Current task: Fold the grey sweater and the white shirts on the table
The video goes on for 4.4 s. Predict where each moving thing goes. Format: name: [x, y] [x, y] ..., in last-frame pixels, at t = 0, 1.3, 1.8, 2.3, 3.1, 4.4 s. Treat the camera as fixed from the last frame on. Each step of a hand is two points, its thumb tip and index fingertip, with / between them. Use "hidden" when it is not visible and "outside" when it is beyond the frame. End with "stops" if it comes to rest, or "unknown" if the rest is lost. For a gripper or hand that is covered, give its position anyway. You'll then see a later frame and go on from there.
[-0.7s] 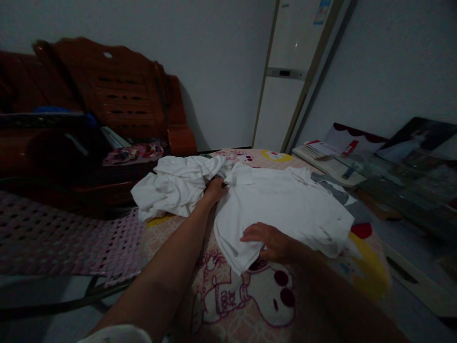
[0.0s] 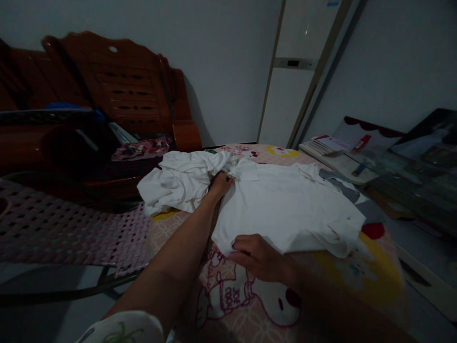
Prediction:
white short-sleeved shirt: [283, 208] [278, 217] [277, 215] [282, 215] [301, 211] [296, 209]
left hand: [233, 179]/[231, 181] [232, 188]/[243, 184] [230, 171]/[233, 162] [229, 159]/[229, 159] [272, 152]/[269, 148] [255, 171]/[253, 171]
right hand: [228, 255]/[233, 265] [268, 234]/[272, 240] [260, 240]/[261, 244] [222, 293]/[223, 283] [283, 263]/[291, 253] [286, 236]/[295, 237]

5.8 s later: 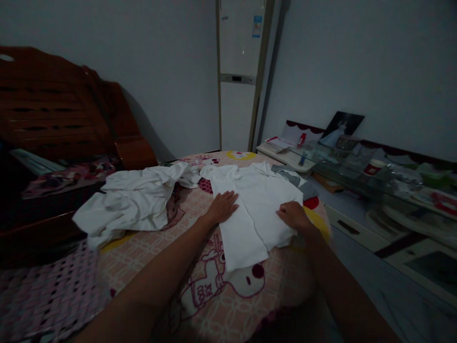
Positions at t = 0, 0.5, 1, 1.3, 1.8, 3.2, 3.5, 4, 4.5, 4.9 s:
left hand: [237, 206]/[239, 196] [242, 210]/[246, 209] [250, 239]/[253, 236] [250, 233]/[248, 231] [249, 233]/[248, 230] [263, 236]/[264, 233] [263, 233]/[259, 236] [258, 229]/[259, 208] [266, 240]/[272, 223] [271, 244]/[282, 236]
right hand: [279, 212]/[282, 216] [276, 225]/[274, 227] [277, 247]/[268, 242] [280, 248]/[264, 243] [271, 245]/[264, 248] [271, 263]/[272, 270] [267, 249]/[266, 254] [263, 250]/[266, 256] [312, 215]/[313, 218] [320, 193]/[321, 193]

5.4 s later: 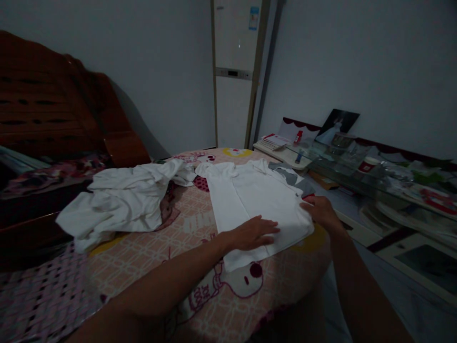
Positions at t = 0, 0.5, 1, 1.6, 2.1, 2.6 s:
white short-sleeved shirt: [254, 203] [247, 203] [249, 206] [250, 204] [247, 203] [245, 203]
left hand: [273, 243]/[282, 234] [263, 216]/[264, 208] [259, 219]/[265, 218] [260, 222]/[267, 218] stops
right hand: [301, 204]/[302, 211] [265, 227]/[269, 234] [260, 175]/[255, 173] [265, 150]/[264, 152] [247, 142]/[246, 141] unknown

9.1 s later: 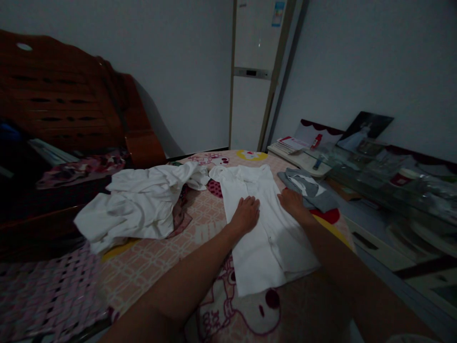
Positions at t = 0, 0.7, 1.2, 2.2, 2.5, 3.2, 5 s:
left hand: [257, 211]/[259, 202] [267, 221]/[272, 212] [274, 230]/[275, 232] [290, 258]/[289, 259] [296, 263]/[296, 263] [298, 275]/[298, 275] [245, 184]/[243, 182]
right hand: [278, 194]/[282, 197] [285, 205]/[280, 200] [306, 224]/[309, 232] [311, 233]/[313, 241] [312, 234]/[316, 242] [296, 218]/[298, 219] [265, 241]/[268, 244]

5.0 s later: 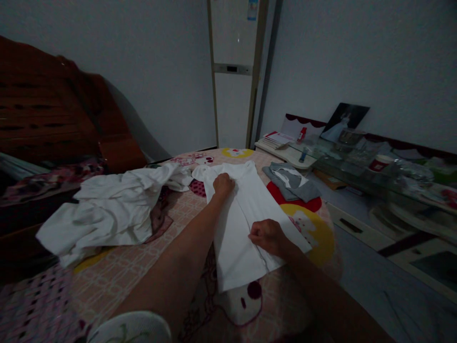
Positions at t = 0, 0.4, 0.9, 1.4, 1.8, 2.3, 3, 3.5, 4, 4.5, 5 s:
white short-sleeved shirt: [246, 214] [247, 214] [246, 213] [247, 215] [241, 202] [235, 191] [230, 206] [238, 219] [241, 224] stops
left hand: [230, 182]/[228, 179] [237, 186]/[235, 186] [241, 217]/[244, 214] [250, 282]/[255, 275] [238, 247]/[249, 242] [230, 221]/[233, 206] [203, 245]/[220, 253] [212, 178]/[213, 184] [213, 176]/[217, 176] [211, 175]/[213, 175] [215, 177]/[215, 179]
right hand: [250, 236]/[253, 238] [248, 238]/[252, 239] [273, 229]/[273, 231] [294, 259]/[274, 250] [292, 226]/[281, 223] [264, 204]/[252, 197] [257, 238]/[253, 243] [255, 188]/[257, 192] unknown

